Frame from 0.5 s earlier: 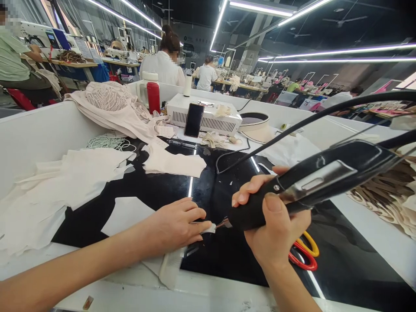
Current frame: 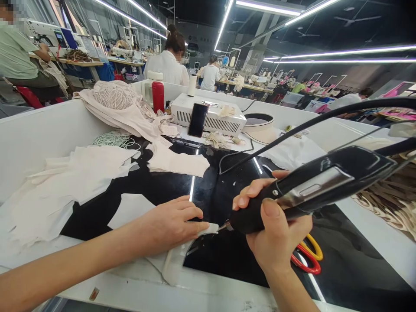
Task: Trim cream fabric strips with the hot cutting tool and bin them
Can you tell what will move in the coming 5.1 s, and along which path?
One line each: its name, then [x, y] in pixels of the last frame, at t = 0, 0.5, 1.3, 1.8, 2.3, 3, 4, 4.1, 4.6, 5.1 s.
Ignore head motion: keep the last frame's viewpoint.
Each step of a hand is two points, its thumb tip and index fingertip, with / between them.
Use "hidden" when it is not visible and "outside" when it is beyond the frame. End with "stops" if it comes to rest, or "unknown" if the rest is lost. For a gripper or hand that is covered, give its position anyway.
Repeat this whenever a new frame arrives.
black hot cutting tool: [313, 185] [306, 192] [292, 183] [295, 190] [299, 193] [303, 204] [300, 238] [298, 238] [280, 200] [266, 190]
cream fabric piece: [153, 224] [155, 224] [157, 224] [155, 224] [156, 225] [161, 223] [163, 219] [162, 219] [167, 220] [167, 220]
left hand: [199, 230]/[207, 229] [192, 231]/[199, 232] [195, 233]/[201, 230] [193, 233]/[201, 229] [193, 233]/[201, 230] [167, 234]/[191, 229] [186, 243]/[193, 238] [199, 267]/[199, 238] [202, 289]/[202, 241] [205, 293]/[204, 243]
right hand: [260, 194]/[274, 177] [262, 193]/[276, 178] [254, 182]/[272, 168] [256, 191]/[272, 174] [258, 191]/[276, 175] [257, 202]/[275, 186] [252, 231]/[277, 205] [253, 233]/[278, 206] [243, 195]/[263, 178] [232, 188]/[251, 172]

